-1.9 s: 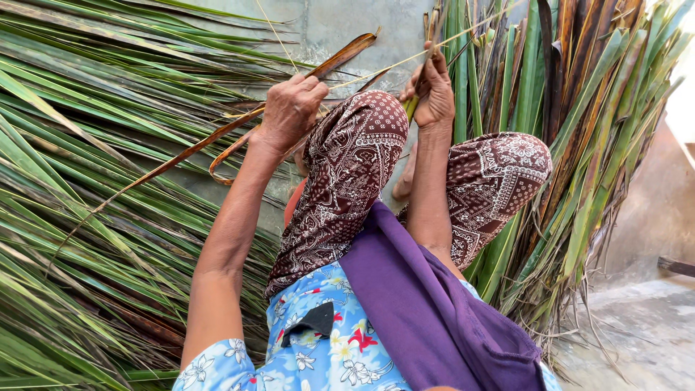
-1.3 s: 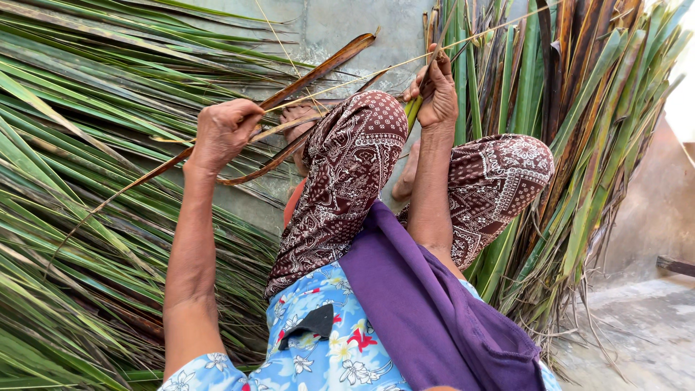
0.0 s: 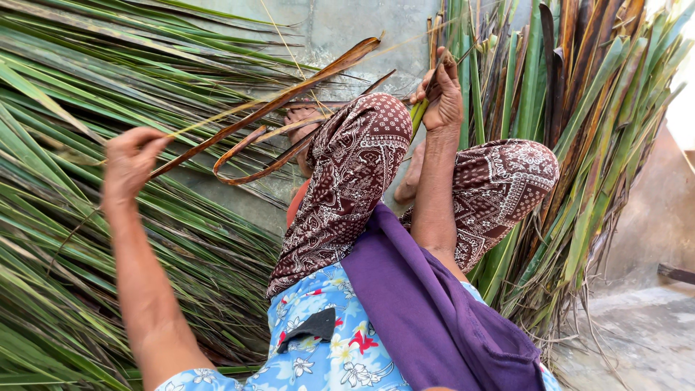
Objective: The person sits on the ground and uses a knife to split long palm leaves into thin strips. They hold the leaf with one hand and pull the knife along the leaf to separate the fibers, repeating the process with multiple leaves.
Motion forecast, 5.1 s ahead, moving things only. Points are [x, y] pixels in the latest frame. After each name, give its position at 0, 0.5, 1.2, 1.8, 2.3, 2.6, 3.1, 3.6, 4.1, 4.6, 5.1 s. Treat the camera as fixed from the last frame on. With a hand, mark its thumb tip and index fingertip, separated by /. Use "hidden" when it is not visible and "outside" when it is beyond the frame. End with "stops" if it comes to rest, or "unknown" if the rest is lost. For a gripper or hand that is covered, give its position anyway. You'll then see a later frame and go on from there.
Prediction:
knife with yellow-green handle: [429, 87] [400, 69] [407, 73] [424, 79] [426, 82] [427, 83] [448, 82] [390, 59] [385, 81] [364, 84] [357, 88]
thin yellow palm rib: [244, 108] [388, 70] [425, 55] [384, 83] [352, 101] [314, 120] [113, 160] [238, 44] [273, 5] outside outside
thin yellow palm rib: [289, 50] [289, 50] [289, 50] [289, 50] [289, 50] [289, 50] [289, 50] [289, 50] [289, 50] [289, 50] outside
left hand: [169, 141]/[170, 138] [323, 100]/[323, 103] [320, 110]/[318, 115] [264, 141]/[270, 147] [217, 165]/[225, 171] [171, 193]/[180, 197] [64, 241]/[70, 236] [259, 92]/[256, 80] [301, 67]/[293, 67] [297, 75]/[291, 77] [281, 83]/[278, 87]
right hand: [440, 65]/[441, 48] [399, 80]/[407, 65] [408, 76]/[415, 65] [424, 72]/[429, 62] [430, 71]/[434, 58] [431, 70]/[435, 58] [449, 76]/[455, 76] [391, 136]/[390, 134] [399, 151]/[401, 153] [398, 104]/[396, 109] [394, 85]/[393, 82]

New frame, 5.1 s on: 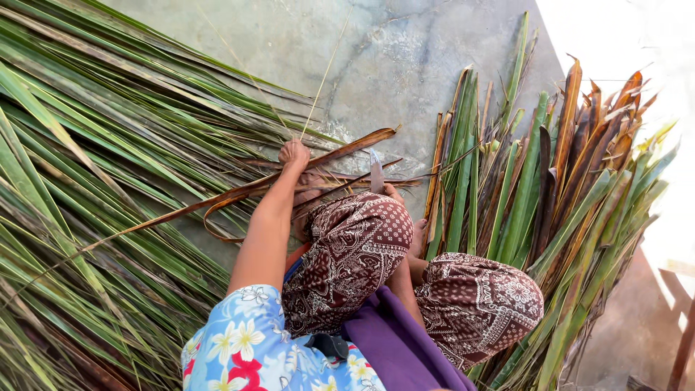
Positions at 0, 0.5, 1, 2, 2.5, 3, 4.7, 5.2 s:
knife with yellow-green handle: [377, 176] [425, 171] [416, 170] [451, 194] [457, 251] [571, 390] [566, 231] [539, 195]
thin yellow palm rib: [325, 78] [354, 72] [386, 65] [391, 113] [275, 103] [285, 114] [295, 125] [295, 125]
thin yellow palm rib: [245, 72] [345, 88] [373, 79] [393, 118] [280, 120] [292, 121] [326, 143] hidden
long dark brown palm leaf: hidden hidden hidden hidden hidden hidden [563, 197] [473, 172]
left hand: [304, 147]/[300, 149] [327, 21]/[330, 25] [389, 111]/[394, 106] [344, 157]/[343, 161] [255, 173]/[251, 170] [259, 209]/[258, 216] [281, 173]/[283, 160] [377, 145]/[383, 145]
right hand: [412, 181]/[412, 177] [402, 177]/[407, 176] [404, 160]/[420, 143] [422, 197]/[428, 193] [451, 233]/[467, 222] [597, 362]/[612, 352] [548, 245]/[555, 244] unknown

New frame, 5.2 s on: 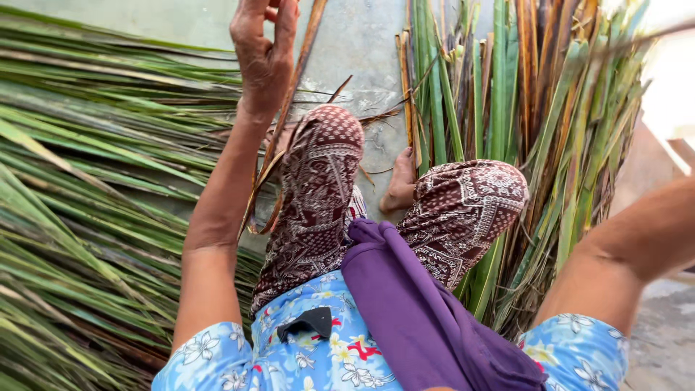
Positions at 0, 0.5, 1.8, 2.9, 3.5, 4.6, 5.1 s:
knife with yellow-green handle: [516, 70] [450, 6] [357, 91] [380, 99] [348, 74] [350, 76] [344, 86]
long dark brown palm leaf: [443, 65] [298, 50] [326, 105] [308, 96] [321, 97] [316, 96] [326, 98]
left hand: [289, 1]/[298, 2] [328, 70]/outside [245, 154]/[244, 144] [333, 68]/[332, 71] [345, 70]/[343, 80] [333, 63]/[335, 70] [346, 81]/[349, 89]

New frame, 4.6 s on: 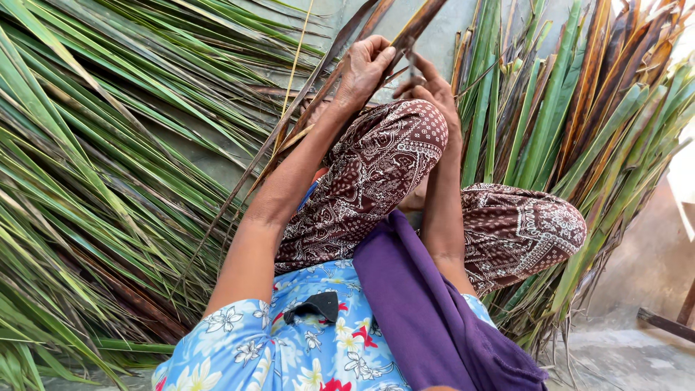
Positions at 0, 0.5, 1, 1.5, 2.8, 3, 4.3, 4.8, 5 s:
knife with yellow-green handle: [412, 67] [402, 76] [386, 71] [415, 67] [440, 183] [463, 166] [410, 79] [410, 63] [427, 62]
long dark brown palm leaf: [369, 80] [379, 85] [357, 100] [339, 116] [275, 137] [288, 130] [363, 98] stops
left hand: [394, 50]/[395, 57] [403, 71]/[406, 80] [384, 80]/[404, 70] [370, 100]/[368, 111] [305, 123]/[306, 130] [327, 90]/[330, 100] [389, 89]/[385, 93] [387, 91]/[387, 94] [381, 98]/[380, 99]
right hand: [415, 90]/[409, 55] [406, 94]/[403, 66] [391, 88]/[399, 64] [404, 84]/[409, 65] [405, 105]/[411, 92] [413, 111]/[418, 96] [408, 83]/[422, 59] [400, 92]/[407, 67] [411, 84]/[420, 64]

